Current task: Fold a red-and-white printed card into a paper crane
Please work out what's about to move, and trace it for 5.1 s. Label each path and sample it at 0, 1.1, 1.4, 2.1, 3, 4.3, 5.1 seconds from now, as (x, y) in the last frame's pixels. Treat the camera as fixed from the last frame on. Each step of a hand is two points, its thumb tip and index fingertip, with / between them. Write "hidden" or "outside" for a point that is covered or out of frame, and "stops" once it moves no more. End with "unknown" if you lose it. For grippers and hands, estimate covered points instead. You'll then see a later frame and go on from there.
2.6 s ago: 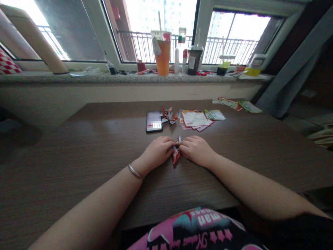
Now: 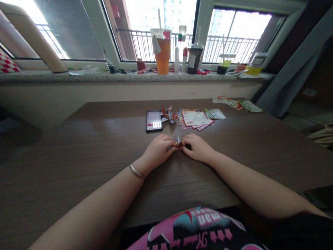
left hand: (176, 149)/(176, 149) (175, 146)/(173, 148) (175, 146)/(173, 145) (176, 146)/(175, 141) (175, 146)/(174, 145) (175, 146)/(176, 139) (171, 146)/(174, 142)
right hand: (182, 148)/(183, 150) (180, 145)/(183, 147) (180, 145)/(183, 147) (180, 145)/(183, 146) (180, 146)/(180, 145) (178, 147)/(177, 143) (179, 152)/(179, 147)

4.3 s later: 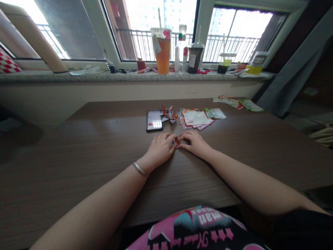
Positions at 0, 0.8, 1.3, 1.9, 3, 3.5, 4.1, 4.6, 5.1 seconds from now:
left hand: (176, 145)/(177, 139) (171, 145)/(175, 141) (174, 148)/(175, 147) stops
right hand: (179, 146)/(178, 142) (180, 151)/(180, 147) (181, 150)/(183, 146) (181, 146)/(183, 147) (180, 147)/(179, 145) (181, 147)/(180, 146) (183, 150)/(183, 148) stops

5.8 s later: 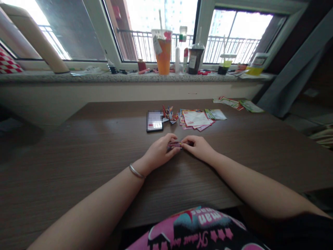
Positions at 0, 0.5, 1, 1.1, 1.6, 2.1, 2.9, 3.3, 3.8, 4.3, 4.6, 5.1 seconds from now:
left hand: (178, 149)/(178, 140) (179, 156)/(181, 148) (178, 151)/(179, 150) (178, 150)/(178, 150) (177, 148)/(178, 149) (178, 150)/(179, 150) (175, 150)/(179, 149) (176, 152)/(179, 149) (176, 145)/(175, 146) (177, 145)/(177, 144) (178, 145)/(179, 144) (179, 146)/(176, 140)
right hand: (182, 145)/(181, 146) (181, 146)/(181, 145) (182, 146)/(181, 146) (182, 146)/(181, 146) (180, 146)/(180, 146) (181, 147)/(181, 146) (182, 153)/(182, 149) (184, 151)/(183, 150) (183, 147)/(182, 145) (183, 145)/(182, 146) (183, 144)/(183, 147) (182, 141)/(185, 142)

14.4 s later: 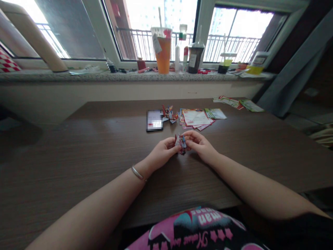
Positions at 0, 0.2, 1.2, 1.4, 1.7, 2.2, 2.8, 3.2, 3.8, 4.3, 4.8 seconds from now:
red-and-white folded paper crane: (181, 144) (181, 145) (182, 150) (181, 150) (180, 150) (180, 150) (180, 151) (179, 151) (178, 148) stops
left hand: (185, 148)/(184, 144) (185, 149)/(185, 146) (184, 152)/(183, 153) (184, 151)/(183, 152) (185, 152)/(184, 151) (185, 148)/(182, 150) (186, 151)/(182, 152) (185, 149)/(181, 152) (185, 147)/(179, 149) (184, 145)/(177, 151) (183, 145)/(177, 151)
right hand: (184, 143)/(182, 137) (184, 143)/(182, 139) (183, 148)/(186, 144) (186, 148)/(186, 145) (188, 149)/(184, 147) (186, 146)/(184, 147) (187, 148)/(185, 148) (186, 148)/(184, 147) (186, 147)/(185, 148) (184, 147)/(185, 149) (183, 148)/(185, 150)

